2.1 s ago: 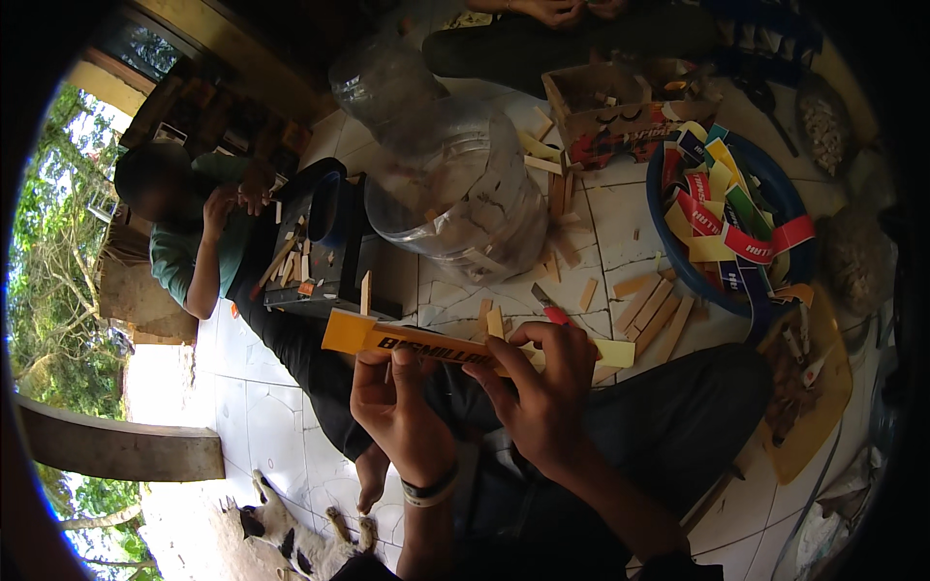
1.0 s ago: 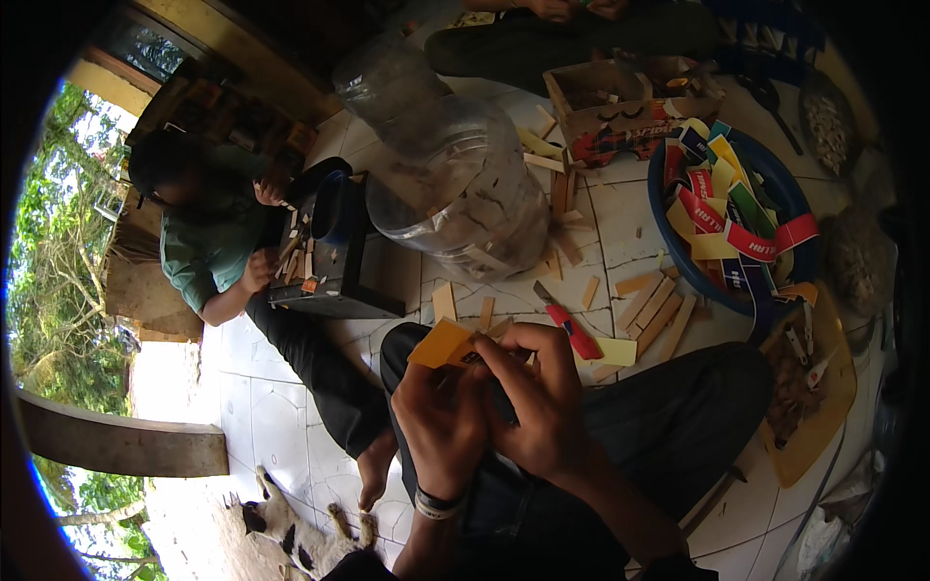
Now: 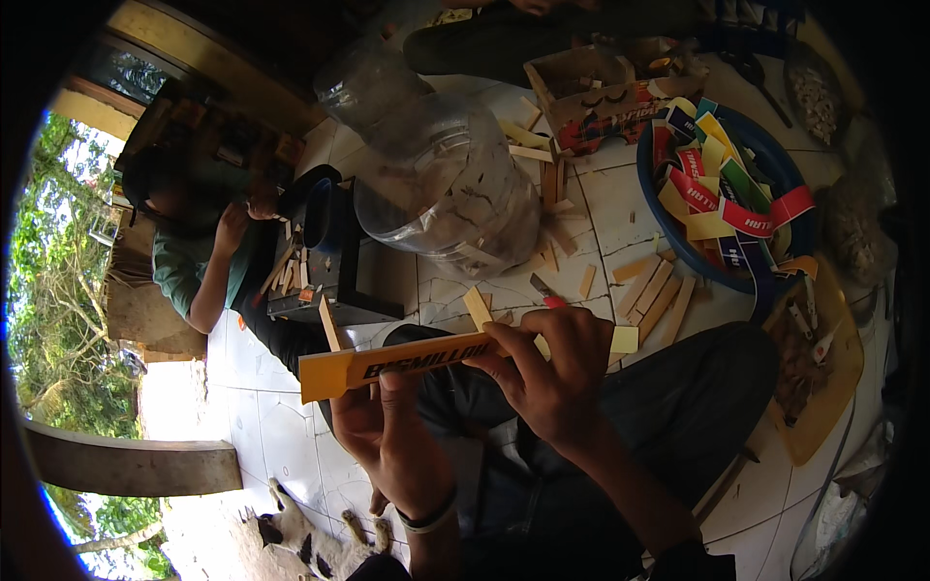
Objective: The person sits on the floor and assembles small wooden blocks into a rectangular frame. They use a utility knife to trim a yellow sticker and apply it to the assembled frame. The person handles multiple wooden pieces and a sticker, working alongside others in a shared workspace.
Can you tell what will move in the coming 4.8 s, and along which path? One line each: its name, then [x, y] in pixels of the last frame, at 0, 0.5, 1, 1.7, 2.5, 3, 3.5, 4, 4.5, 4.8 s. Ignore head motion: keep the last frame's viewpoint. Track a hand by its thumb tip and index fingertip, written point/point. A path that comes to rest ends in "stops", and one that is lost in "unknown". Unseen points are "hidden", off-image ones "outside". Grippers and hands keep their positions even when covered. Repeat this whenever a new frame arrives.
wooden frame with yellow sticker: [416, 359] [422, 365] [457, 383] [493, 387] [389, 369] [421, 359] [422, 378] [453, 403] [490, 384] [501, 382]
left hand: [384, 372]/[369, 351] [410, 374]/[382, 348] [472, 388]/[454, 365] [512, 397]/[495, 378] [349, 355]/[331, 339] [403, 361]/[387, 321] [388, 392]/[363, 364] [388, 448]/[403, 444] [483, 441]/[496, 421] [484, 433]/[515, 427]
right hand: [476, 361]/[498, 326] [488, 371]/[495, 343] [492, 399]/[492, 370] [506, 404]/[512, 373] [474, 392]/[480, 375] [504, 379]/[511, 359] [518, 389]/[538, 328] [532, 424]/[604, 342] [506, 393]/[479, 373] [507, 370]/[492, 384]

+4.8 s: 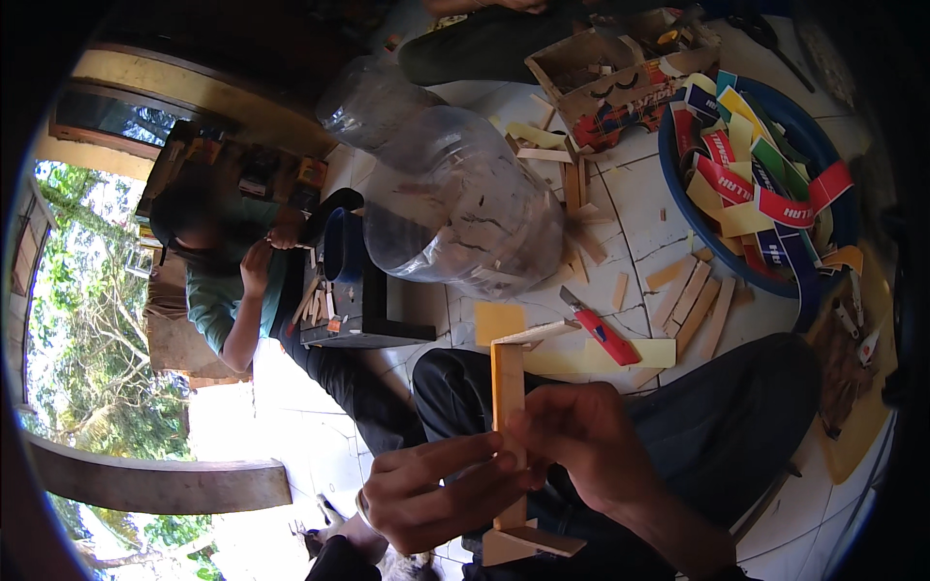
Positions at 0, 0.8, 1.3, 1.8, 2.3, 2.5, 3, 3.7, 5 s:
wooden frame with yellow sticker: [510, 428] [526, 403] [542, 407] [559, 411] [537, 372] [533, 373] [548, 334] [526, 354] [555, 326]
left hand: [496, 476]/[523, 477] [538, 451]/[526, 432] [534, 452]/[549, 439] [554, 458]/[560, 436] [532, 425]/[529, 397] [526, 425]/[521, 398] [488, 338]/[503, 309] [519, 290]/[536, 323] [539, 359]/[560, 335]
right hand: [513, 420]/[499, 432] [532, 411]/[510, 403] [541, 358]/[546, 412] [555, 353]/[580, 417] [509, 435]/[500, 393] [509, 444]/[503, 404] [528, 367]/[525, 373] [513, 391]/[530, 399] [551, 351]/[538, 368]

